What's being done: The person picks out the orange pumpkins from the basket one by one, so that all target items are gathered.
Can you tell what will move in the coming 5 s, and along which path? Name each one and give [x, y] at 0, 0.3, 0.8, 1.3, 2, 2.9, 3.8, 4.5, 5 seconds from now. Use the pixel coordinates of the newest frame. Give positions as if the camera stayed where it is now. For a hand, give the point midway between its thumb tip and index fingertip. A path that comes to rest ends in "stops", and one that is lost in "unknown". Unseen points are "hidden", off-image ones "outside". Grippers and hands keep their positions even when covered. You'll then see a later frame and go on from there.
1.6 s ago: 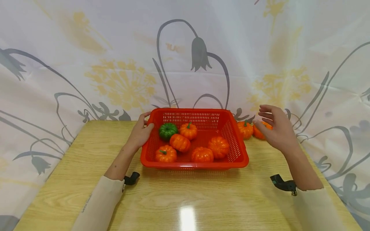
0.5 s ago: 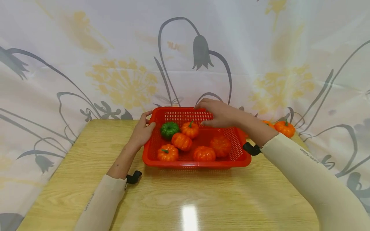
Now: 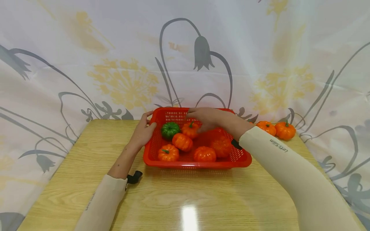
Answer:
small orange pumpkin: [191, 130] [191, 130] [190, 131] [189, 131] [191, 129] [201, 129] [217, 125] [233, 128] [243, 131]
right hand: [192, 127] [190, 131] [189, 132] [189, 133] [190, 130] [201, 130] [215, 126] [231, 130] [241, 131]

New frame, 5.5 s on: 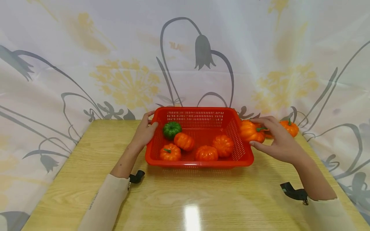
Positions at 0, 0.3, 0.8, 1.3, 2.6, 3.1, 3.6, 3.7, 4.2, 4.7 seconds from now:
small orange pumpkin: [252, 132] [257, 134] [262, 138] [262, 141] [259, 146] stops
right hand: [250, 133] [255, 135] [259, 138] [256, 142] [256, 145] [259, 141] [249, 137] [247, 137] [233, 140] [226, 144]

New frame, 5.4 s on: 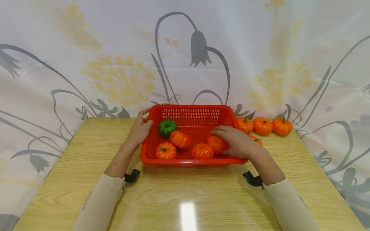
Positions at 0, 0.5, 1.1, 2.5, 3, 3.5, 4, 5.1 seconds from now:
small orange pumpkin: [218, 143] [218, 144] [219, 141] [231, 136] [235, 138] [244, 136] [253, 137] [272, 134]
right hand: [218, 142] [216, 144] [216, 141] [226, 136] [230, 139] [241, 137] [248, 138] [267, 133]

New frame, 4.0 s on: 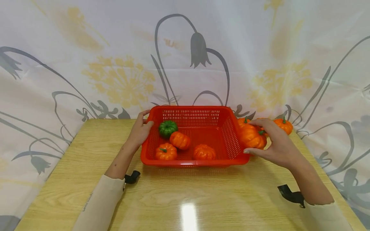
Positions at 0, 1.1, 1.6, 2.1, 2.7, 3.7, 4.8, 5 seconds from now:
small orange pumpkin: [253, 137] [272, 134] [274, 138] [273, 140] [272, 143] stops
right hand: [248, 138] [267, 134] [271, 137] [271, 140] [270, 145] [269, 143] [252, 136] [243, 137]

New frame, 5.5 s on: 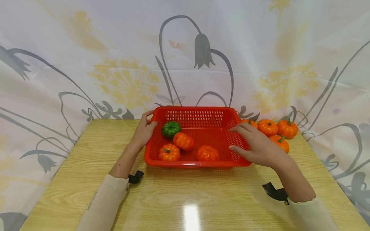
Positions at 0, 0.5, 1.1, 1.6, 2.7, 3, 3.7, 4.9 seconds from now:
small orange pumpkin: [208, 154] [208, 154] [208, 154] [206, 153] [211, 147] [212, 143] [221, 139] [245, 135]
right hand: [230, 141] [216, 142] [206, 145] [202, 151] [208, 146] [210, 142] [220, 139] [244, 136]

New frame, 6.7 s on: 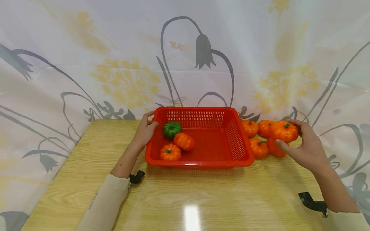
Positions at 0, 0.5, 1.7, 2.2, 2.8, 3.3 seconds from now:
small orange pumpkin: [284, 132] [294, 133] [301, 142] [299, 145] stops
right hand: [283, 131] [294, 132] [302, 142] [300, 144] [298, 143] [298, 136]

